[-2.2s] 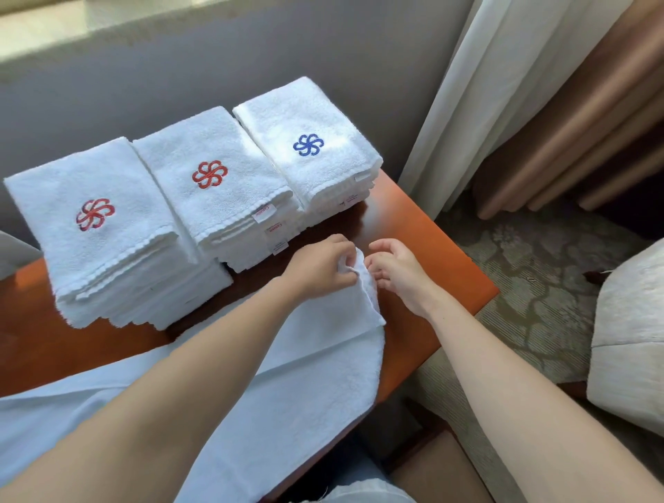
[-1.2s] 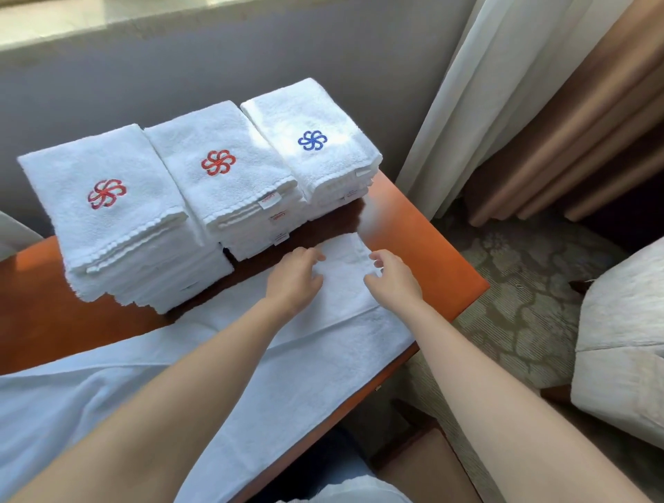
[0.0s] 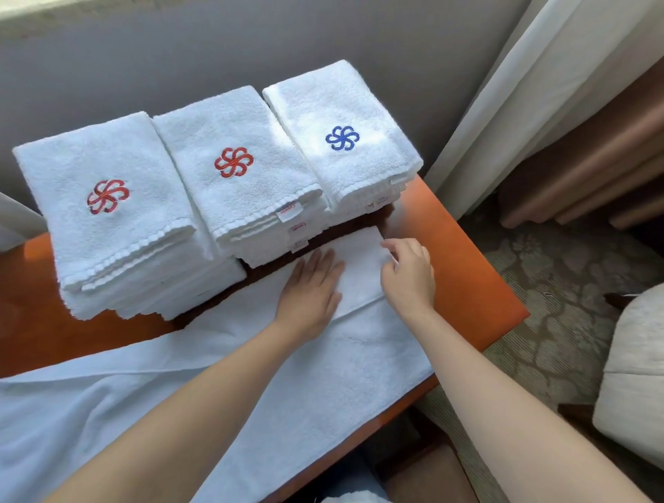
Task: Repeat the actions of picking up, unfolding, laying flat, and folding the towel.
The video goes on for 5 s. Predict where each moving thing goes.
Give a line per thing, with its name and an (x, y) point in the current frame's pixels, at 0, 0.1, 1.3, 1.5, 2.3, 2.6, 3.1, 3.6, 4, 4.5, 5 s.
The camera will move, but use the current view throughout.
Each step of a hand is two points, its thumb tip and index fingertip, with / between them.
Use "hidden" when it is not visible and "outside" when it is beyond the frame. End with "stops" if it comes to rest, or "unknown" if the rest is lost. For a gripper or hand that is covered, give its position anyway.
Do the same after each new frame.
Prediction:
white towel with red flower logo: (187, 358) (186, 362) (184, 441) (191, 452) (174, 481) (219, 476) (218, 451) (163, 468) (184, 419) (177, 425) (139, 439)
left hand: (336, 287)/(339, 258) (339, 288)/(342, 255) (12, 410)/(41, 364) (13, 405)/(34, 357) outside outside/(37, 489) (13, 473)/(21, 425) outside outside/(12, 389) outside outside
right hand: (395, 263)/(382, 241) (383, 280)/(367, 260) (105, 380)/(92, 358) (121, 376)/(114, 363) (107, 410)/(88, 412) (129, 483)/(111, 478) (120, 404)/(101, 395) (83, 383)/(60, 372) (95, 407)/(83, 378) (83, 425)/(74, 396) (38, 405)/(33, 395)

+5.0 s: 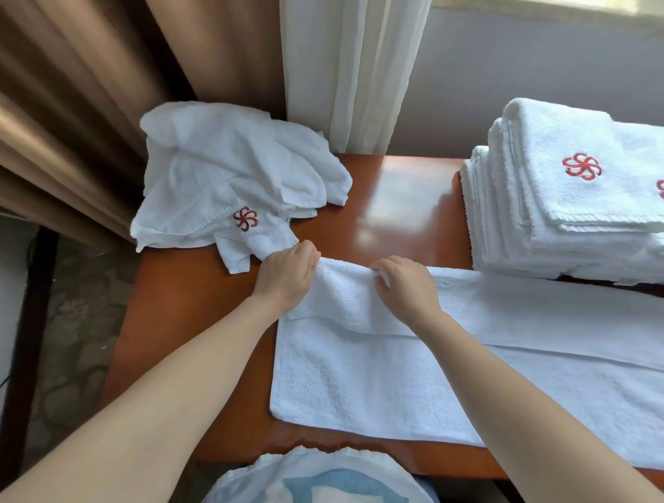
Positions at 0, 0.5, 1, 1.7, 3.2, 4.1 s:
white towel with red flower logo: (488, 353) (489, 339) (476, 357) (490, 391) (487, 411) (496, 400)
left hand: (314, 248)/(307, 263) (302, 258)/(308, 246) (348, 323)/(340, 283) (341, 387)/(319, 336) (347, 491)/(338, 441) (330, 432)/(329, 430)
right hand: (385, 277)/(374, 267) (393, 267)/(381, 251) (400, 320)/(392, 299) (402, 398)/(410, 341) (434, 494)/(416, 469) (457, 441)/(438, 424)

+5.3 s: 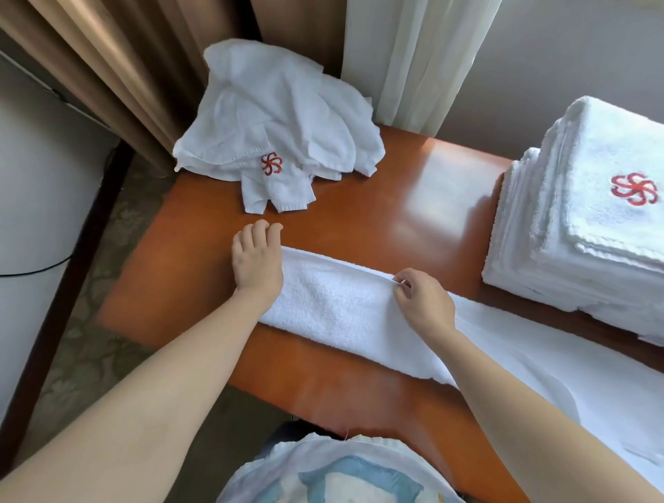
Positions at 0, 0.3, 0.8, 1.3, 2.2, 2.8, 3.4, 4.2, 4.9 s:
white towel with red flower logo: (482, 347) (479, 347) (459, 356) (388, 350) (365, 342) (389, 349) (396, 348) (414, 351) (445, 369)
left hand: (267, 260)/(275, 225) (342, 294)/(348, 267) (331, 323)/(326, 273) (323, 332)/(338, 291) (479, 408)/(516, 394) (549, 359)/(530, 357) (542, 350)/(523, 339) (521, 387)/(517, 344) (445, 352)/(449, 313)
right hand: (406, 286)/(395, 281) (404, 284)/(394, 281) (386, 311)/(374, 290) (396, 360)/(391, 322) (537, 495)/(551, 450) (643, 425)/(651, 434) (633, 412)/(639, 392) (545, 395)/(551, 356) (473, 374)/(486, 331)

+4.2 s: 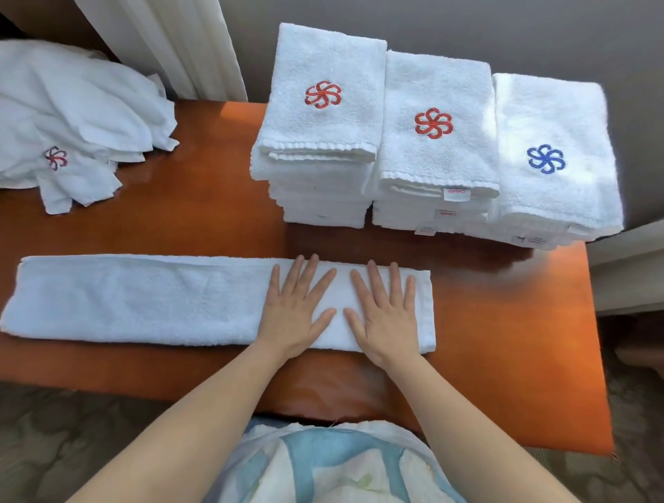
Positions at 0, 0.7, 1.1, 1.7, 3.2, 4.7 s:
white towel with red flower logo: (223, 301) (256, 309) (229, 306) (200, 305) (254, 307) (257, 310)
left hand: (330, 306)/(327, 269) (252, 293)/(250, 256) (122, 285)/(115, 250) (81, 282)/(64, 248) (171, 244)/(186, 244) (162, 351)/(194, 277)
right hand: (350, 306)/(357, 271) (276, 305)/(284, 262) (150, 305)/(154, 264) (108, 311)/(115, 260) (213, 302)/(205, 302) (201, 300)/(219, 267)

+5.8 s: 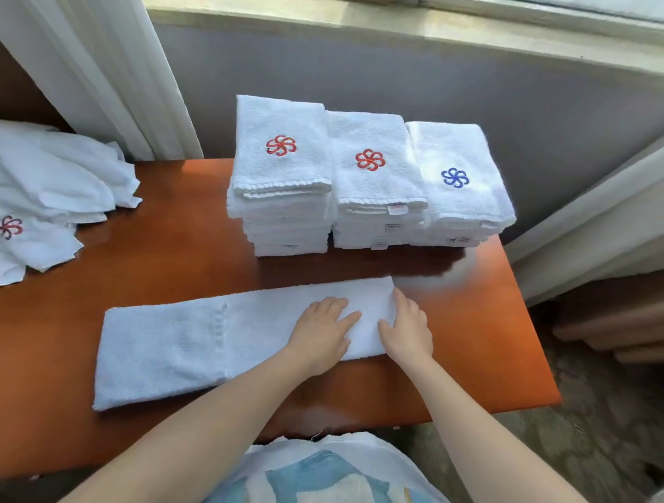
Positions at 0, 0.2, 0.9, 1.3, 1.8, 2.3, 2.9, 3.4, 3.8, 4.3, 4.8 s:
white towel with red flower logo: (254, 337) (259, 334) (252, 329) (251, 326) (253, 348) (170, 358) (167, 340) (139, 348) (135, 349) stops
left hand: (347, 332)/(358, 304) (351, 321)/(363, 299) (348, 317)/(370, 282) (373, 295)/(372, 290) (328, 283)/(317, 280) (162, 308)/(180, 299) (97, 338)/(118, 321) (82, 311)/(86, 312) (79, 316)/(71, 314) (77, 300)/(54, 321) (67, 307)/(66, 318)
right hand: (384, 318)/(398, 287) (386, 316)/(401, 285) (383, 317)/(388, 320) (381, 312)/(397, 314) (306, 304)/(304, 288) (146, 325)/(156, 300) (96, 347)/(98, 326) (129, 354)/(152, 306) (126, 363)/(158, 308) (126, 364)/(157, 311) (135, 347)/(159, 304)

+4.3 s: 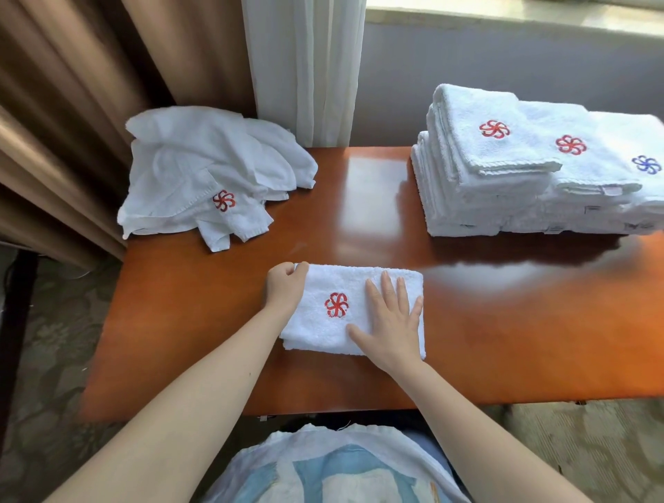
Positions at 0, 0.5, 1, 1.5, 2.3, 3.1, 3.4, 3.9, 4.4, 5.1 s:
white towel with red flower logo: (354, 311) (353, 310) (354, 312) (357, 307) (364, 318) (367, 310) (388, 267) (557, 192) outside (602, 126)
left hand: (303, 265)/(295, 281) (296, 271)/(293, 280) (351, 310)/(343, 271) (351, 307)/(337, 268) (352, 327)/(326, 277) (341, 305)/(343, 260) (362, 265)/(367, 208) (524, 193)/(530, 125) outside (573, 132)/(577, 89)
right hand: (350, 323)/(369, 279) (359, 308)/(372, 272) (365, 309)/(375, 274) (362, 309)/(376, 273) (386, 307)/(414, 290) (403, 315)/(409, 260) (427, 269)/(436, 215) (615, 202)/(617, 132) outside (646, 120)/(632, 83)

